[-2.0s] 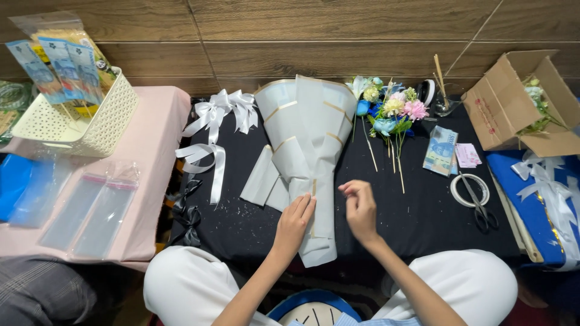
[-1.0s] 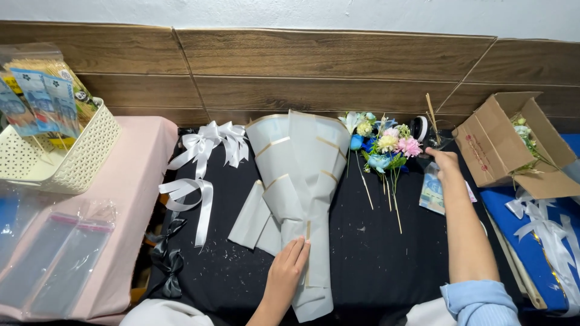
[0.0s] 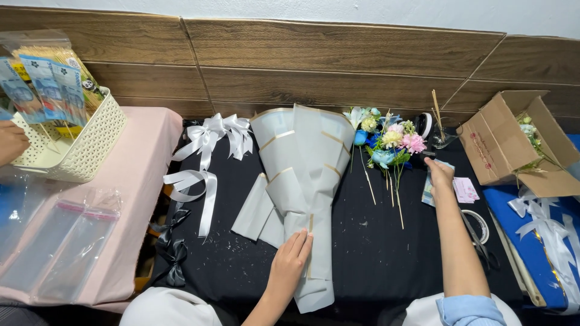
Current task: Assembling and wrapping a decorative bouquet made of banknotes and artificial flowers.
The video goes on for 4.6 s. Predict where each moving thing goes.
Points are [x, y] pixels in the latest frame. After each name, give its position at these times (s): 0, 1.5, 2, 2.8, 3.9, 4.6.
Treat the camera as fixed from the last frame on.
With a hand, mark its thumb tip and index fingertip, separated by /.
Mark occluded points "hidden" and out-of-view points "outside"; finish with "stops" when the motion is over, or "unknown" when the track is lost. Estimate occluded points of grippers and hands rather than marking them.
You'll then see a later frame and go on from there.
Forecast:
left hand: [303, 253]/[310, 234] [317, 259]/[305, 233] [318, 258]/[306, 233] [324, 259]/[311, 235] [327, 262]/[314, 236] [319, 270]/[314, 250]
right hand: [428, 158]/[427, 162] [312, 222]/[298, 202] [311, 223]/[295, 193] [308, 219]/[306, 185] [318, 223]/[321, 182] [451, 158]/[445, 153]

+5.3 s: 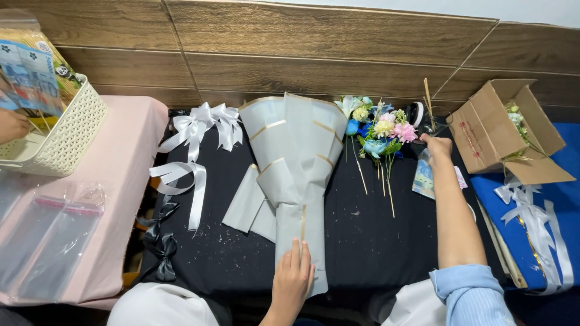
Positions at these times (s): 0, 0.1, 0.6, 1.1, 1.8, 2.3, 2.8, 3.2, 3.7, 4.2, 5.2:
left hand: [311, 265]/[304, 243] [310, 265]/[304, 244] [308, 267]/[307, 250] [310, 267]/[307, 248] [315, 270]/[304, 249] [315, 276]/[304, 252] [315, 277]/[304, 252] [314, 278]/[305, 256] [314, 278]/[304, 255] [315, 277]/[304, 254] [313, 245]/[296, 225]
right hand: [423, 136]/[424, 140] [423, 138]/[424, 142] [419, 146]/[418, 147] [422, 152]/[421, 155] [340, 227]/[334, 225] [307, 241]/[299, 236] [307, 243]/[286, 215] [305, 239]/[284, 209] [308, 238]/[287, 202] [306, 244]/[299, 201] [323, 238]/[322, 235]

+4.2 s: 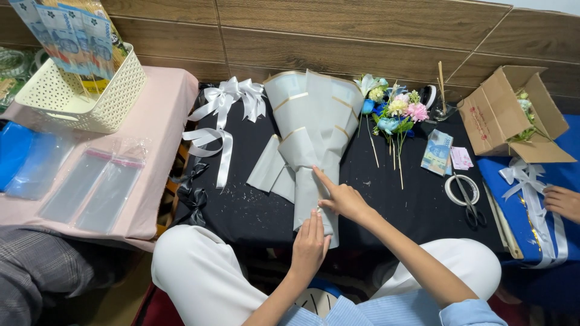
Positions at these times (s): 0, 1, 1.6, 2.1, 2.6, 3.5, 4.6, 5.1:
banknote and flower bouquet in grey wrapping: [314, 150] [314, 147] [341, 145] [322, 151] [314, 152] [290, 161] [307, 163] [296, 153]
left hand: [327, 236]/[318, 213] [326, 206]/[310, 191] [344, 225]/[341, 198] [317, 198]/[312, 190] [313, 201]/[296, 180] [298, 180]/[286, 182] [315, 185]/[299, 184] [309, 172]/[290, 173]
right hand: [320, 205]/[316, 166] [336, 201]/[335, 200] [343, 204]/[335, 195] [333, 211]/[333, 204] [322, 200]/[328, 189] [316, 211]/[323, 193] [338, 183]/[333, 186] [316, 209]/[327, 180]

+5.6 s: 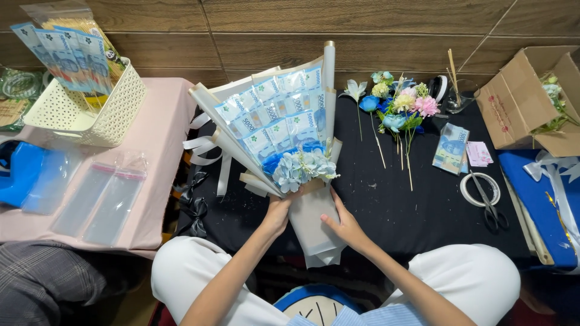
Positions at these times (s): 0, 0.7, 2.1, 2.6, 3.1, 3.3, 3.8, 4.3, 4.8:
banknote and flower bouquet in grey wrapping: [294, 158] [299, 164] [308, 167] [308, 160] [305, 166] [305, 168] [322, 155] [319, 154] [314, 150]
left hand: [310, 181]/[287, 178] [309, 187]/[288, 182] [303, 195]/[292, 183] [310, 207]/[301, 182] [300, 195]/[292, 175] [300, 193]/[293, 175] [320, 215]/[307, 189] [316, 214]/[308, 188] [315, 211]/[308, 187]
right hand: [319, 212]/[329, 186] [322, 208]/[334, 185] [330, 212]/[332, 196] [326, 209]/[337, 189] [322, 211]/[334, 191] [319, 212]/[332, 194] [330, 200]/[347, 186] [328, 209]/[340, 186] [329, 211]/[336, 186]

